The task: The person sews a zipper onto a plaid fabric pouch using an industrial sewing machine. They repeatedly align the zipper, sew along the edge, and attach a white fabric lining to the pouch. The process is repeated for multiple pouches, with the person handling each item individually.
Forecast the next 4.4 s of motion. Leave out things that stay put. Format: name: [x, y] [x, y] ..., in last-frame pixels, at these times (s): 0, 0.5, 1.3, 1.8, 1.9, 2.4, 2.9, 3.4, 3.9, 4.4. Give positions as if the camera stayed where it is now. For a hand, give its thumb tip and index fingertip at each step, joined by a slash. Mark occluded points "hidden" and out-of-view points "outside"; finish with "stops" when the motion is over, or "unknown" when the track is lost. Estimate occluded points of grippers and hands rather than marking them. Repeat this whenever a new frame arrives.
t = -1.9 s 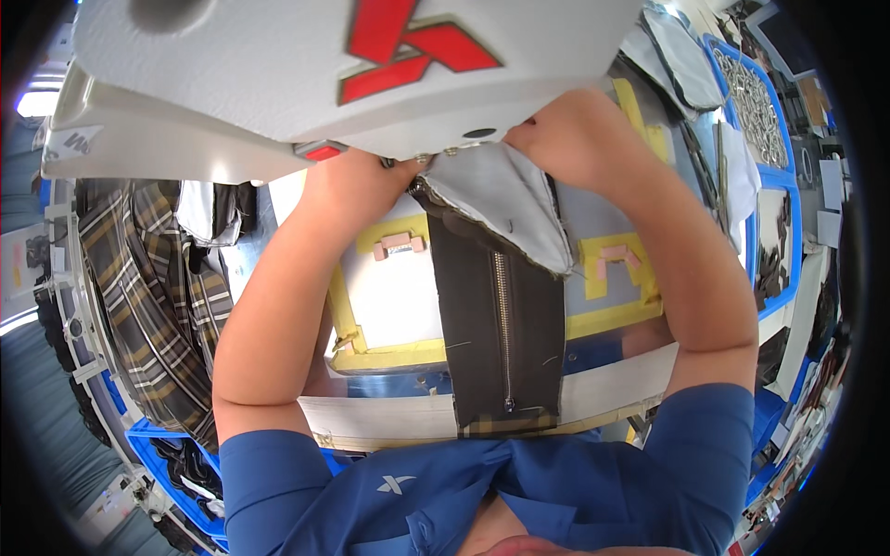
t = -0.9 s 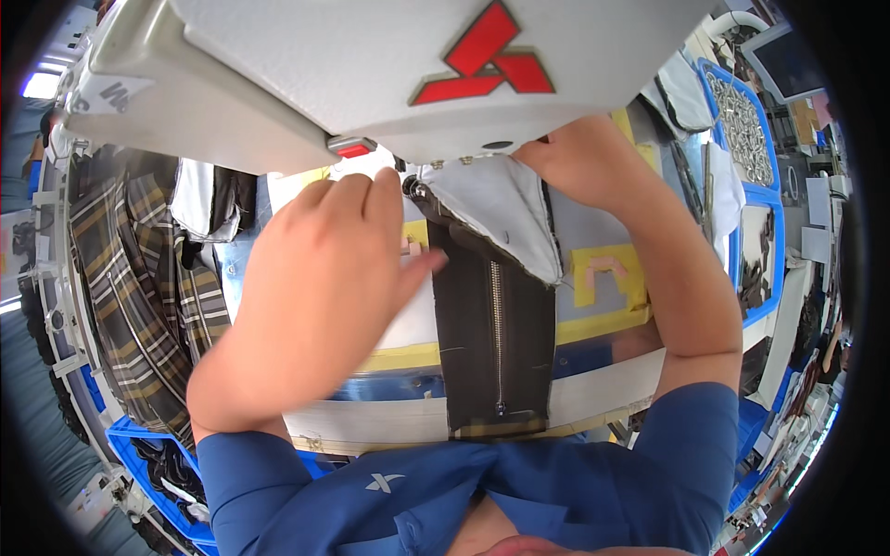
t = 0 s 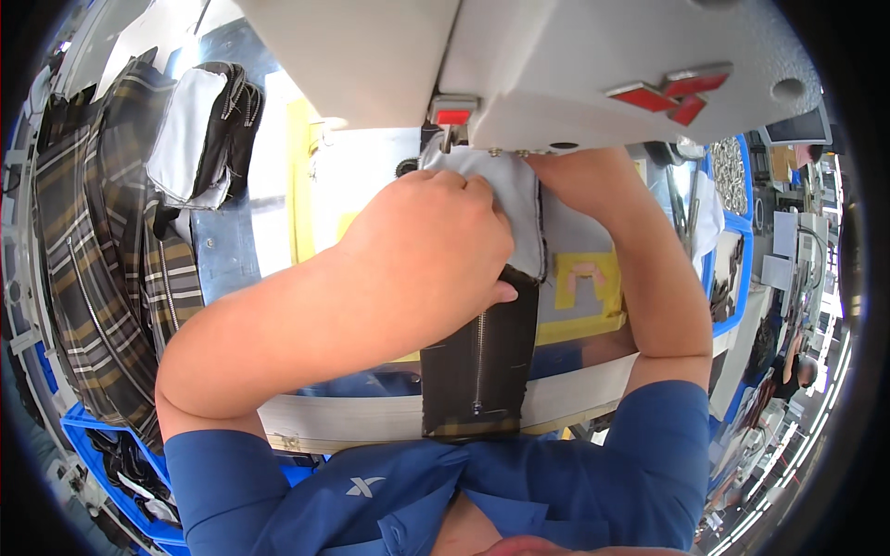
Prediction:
dark zipper panel with plaid fabric and attached pocket: [483, 306] [476, 307] [469, 295] [494, 286] [493, 286] [491, 287] [545, 308] [436, 455] [685, 406] [561, 344]
left hand: [480, 293]/[466, 227] [468, 301]/[459, 227] [443, 324]/[442, 228] [480, 319]/[504, 222] [482, 316]/[505, 222] [463, 266]/[504, 218] [404, 160]/[375, 107] [466, 466]/[525, 381] unknown
right hand: [521, 140]/[512, 120] [523, 145]/[513, 125] [512, 144]/[499, 120] [531, 134]/[531, 132] [526, 134]/[532, 135] [583, 239]/[589, 233] [572, 316]/[585, 288] [548, 492]/[564, 463] [527, 453]/[519, 419] [502, 452]/[474, 394]

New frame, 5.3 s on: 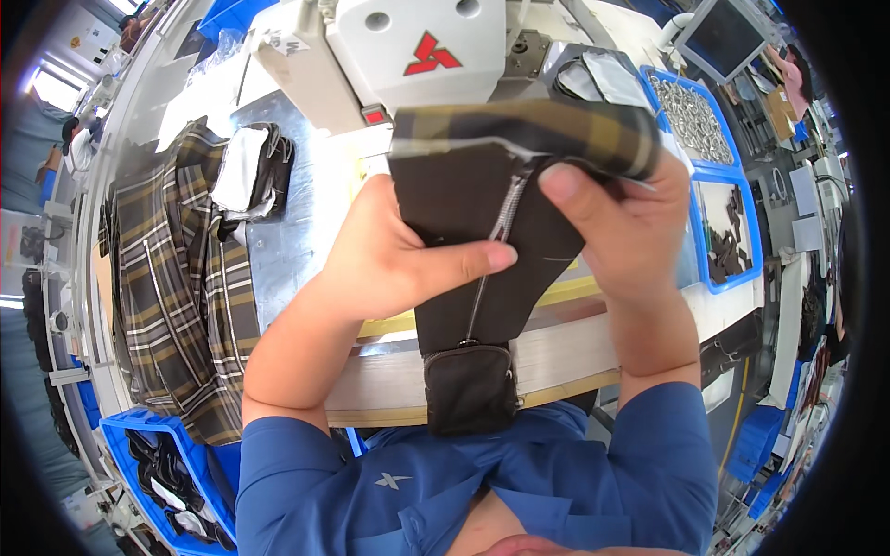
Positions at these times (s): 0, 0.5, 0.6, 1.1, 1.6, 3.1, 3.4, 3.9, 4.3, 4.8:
dark zipper panel with plaid fabric and attached pocket: [487, 278] [522, 273] [520, 270] [515, 265] [512, 256] [491, 276] [494, 284] [488, 301] [469, 300] [474, 300]
left hand: [509, 251]/[506, 193] [492, 298]/[510, 259] [488, 305]/[506, 266] [492, 309]/[512, 277] [469, 301]/[504, 292] [451, 298]/[469, 312] [472, 320]/[480, 340] [470, 320]/[471, 319] [464, 384]/[403, 292] [451, 329]/[462, 316]
right hand: [535, 180]/[525, 133] [546, 316]/[539, 198] [535, 297]/[538, 189] [534, 278]/[532, 191] [502, 271]/[492, 205] [539, 280]/[512, 198] [531, 265]/[521, 247] [530, 305]/[523, 284] [516, 318]/[517, 310] [511, 328]/[514, 325]

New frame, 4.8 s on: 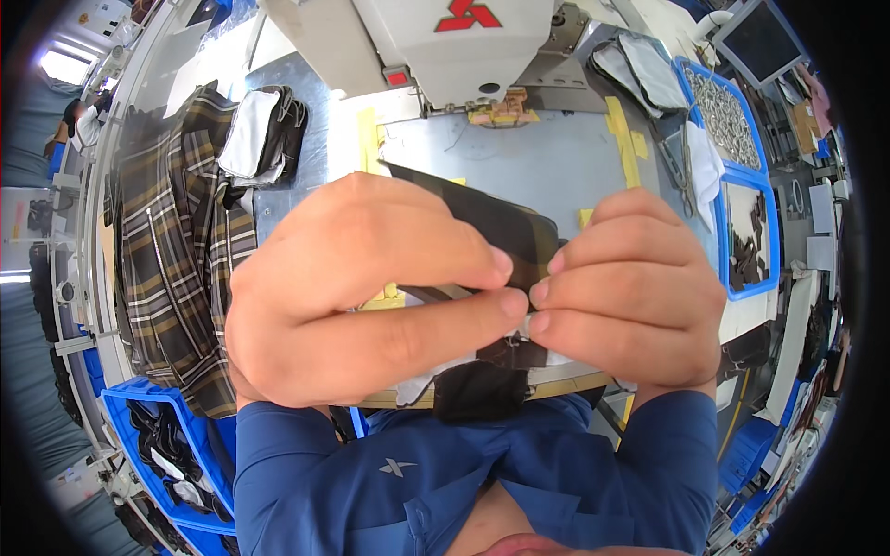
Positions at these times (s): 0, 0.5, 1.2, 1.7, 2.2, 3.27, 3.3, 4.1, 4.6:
dark zipper panel with plaid fabric and attached pocket: [501, 292] [514, 295] [524, 298] [511, 256] [494, 285] [481, 284] [481, 284] [510, 261] [517, 260]
left hand: [472, 324]/[488, 312] [463, 310]/[491, 299] [484, 319]/[492, 317] [512, 317]/[499, 320] [519, 245]/[523, 198] [521, 214]/[524, 188] [520, 204]/[522, 176] [505, 226]/[484, 141] [517, 242]/[505, 149]
right hand: [537, 324]/[542, 323] [534, 332]/[540, 332] [536, 338]/[544, 336] [549, 340]/[552, 326] [546, 235]/[551, 216] [551, 203]/[563, 177] [554, 186]/[564, 158] [523, 143]/[544, 152] [528, 150]/[550, 150]

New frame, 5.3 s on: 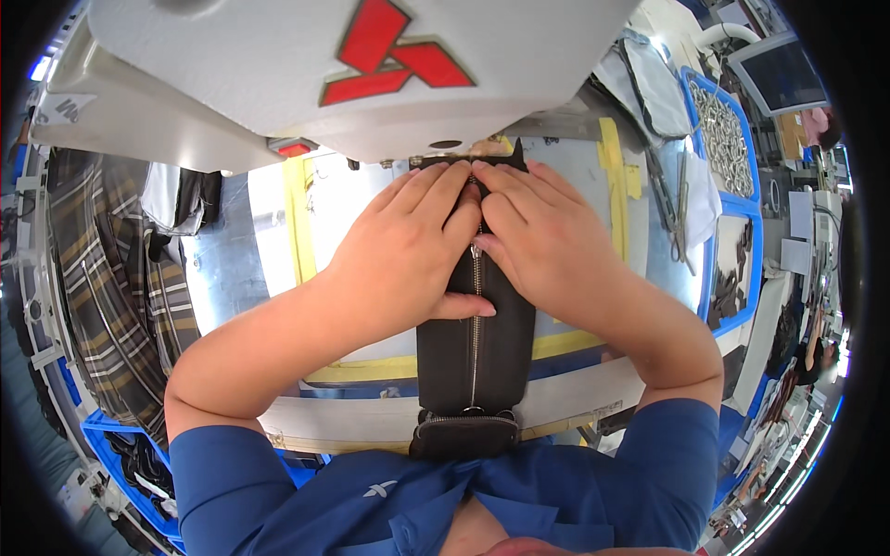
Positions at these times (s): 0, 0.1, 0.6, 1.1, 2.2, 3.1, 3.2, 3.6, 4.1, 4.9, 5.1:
dark zipper panel with plaid fabric and attached pocket: [477, 285] [478, 285] [478, 289] [473, 294] [479, 297] [482, 308] [483, 304] [483, 304] [478, 300] [454, 293] [446, 296]
small dark fabric tab: hidden hidden hidden hidden [696, 214] [474, 191] [469, 189] [465, 182] [466, 179] [431, 166] [419, 167]
left hand: [476, 301]/[474, 190] [475, 302]/[471, 189] [473, 302]/[469, 186] [463, 301]/[465, 186] [472, 293]/[473, 205] [480, 305]/[483, 234] [479, 310]/[484, 241] [481, 286]/[475, 212] [469, 278]/[464, 204] [450, 264]/[423, 201] [442, 263]/[412, 200]
right hand: [484, 243]/[488, 200] [482, 251]/[488, 200] [482, 266]/[490, 208] [495, 263]/[508, 208] [694, 225]/[702, 217] [503, 196]/[491, 177] [496, 197]/[485, 178] [496, 201]/[484, 179] [495, 209]/[483, 188] [482, 197]/[459, 179] [472, 202]/[448, 178]

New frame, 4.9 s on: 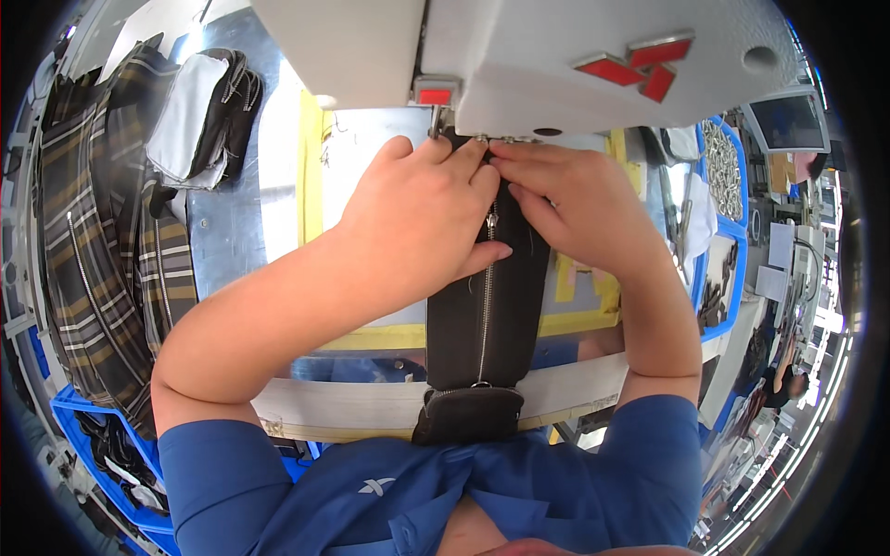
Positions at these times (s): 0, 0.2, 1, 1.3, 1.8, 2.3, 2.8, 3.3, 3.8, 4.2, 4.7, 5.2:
dark zipper panel with plaid fabric and attached pocket: [488, 278] [480, 280] [481, 282] [478, 276] [501, 275] [507, 275] [513, 277] [517, 275] [515, 274] [513, 273] [486, 272] [484, 265]
small dark fabric tab: [488, 150] [476, 149] [485, 150] [484, 155] [524, 175] [524, 175] [522, 175] [532, 168] [525, 163] [525, 168] [492, 150] [490, 152]
silver metal D-ring: hidden hidden hidden hidden [724, 160] [728, 148] [524, 177] [533, 178] [527, 173] [527, 180] [493, 163] [487, 164]
left hand: [485, 249]/[468, 184] [478, 247]/[458, 182] [478, 245]/[462, 180] [468, 252]/[471, 168] [483, 277]/[499, 184] [500, 286]/[516, 208] [502, 283]/[517, 185] [497, 285]/[516, 189] [497, 277]/[516, 180] [500, 272]/[510, 183] [477, 242]/[478, 159] [471, 239]/[471, 159]
right hand: [526, 189]/[504, 168] [516, 191]/[494, 166] [515, 199]/[493, 164] [506, 197]/[488, 173] [720, 157]/[721, 175] [723, 152]/[726, 148] [545, 175]/[532, 162] [538, 157]/[540, 158] [542, 167]/[536, 156] [533, 186]/[531, 165] [512, 166]/[505, 148] [503, 164]/[498, 149]

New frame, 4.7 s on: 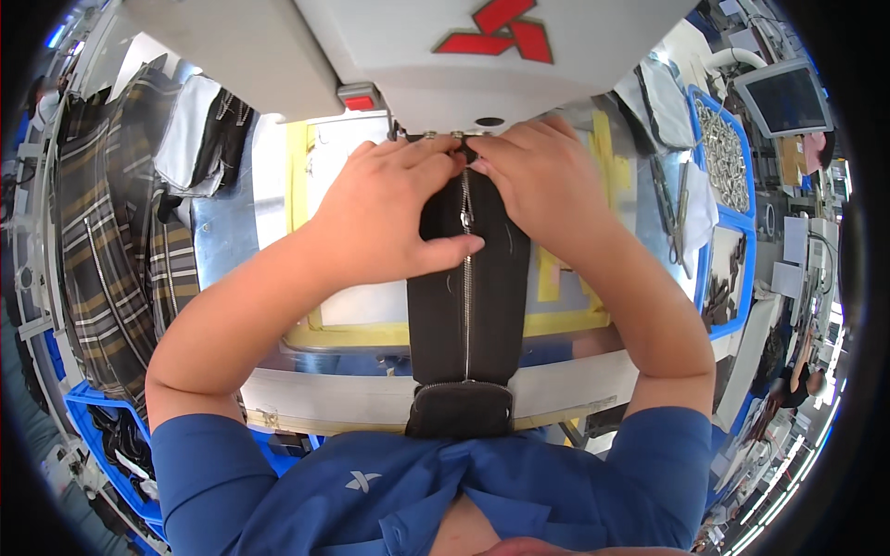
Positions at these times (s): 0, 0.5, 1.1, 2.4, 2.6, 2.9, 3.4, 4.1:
dark zipper panel with plaid fabric and attached pocket: [467, 271] [455, 260] [452, 258] [458, 264] [460, 260] [459, 258] [458, 256] [468, 270]
left hand: [457, 241]/[454, 160] [449, 238]/[448, 161] [449, 241]/[447, 158] [461, 269]/[443, 150] stops
right hand: [490, 165]/[482, 148] [480, 163]/[474, 149] [477, 173]/[476, 158] [463, 224]/[474, 146] [463, 227]/[474, 148] [462, 226]/[475, 146] [457, 224]/[471, 163] [657, 110]/[669, 119]

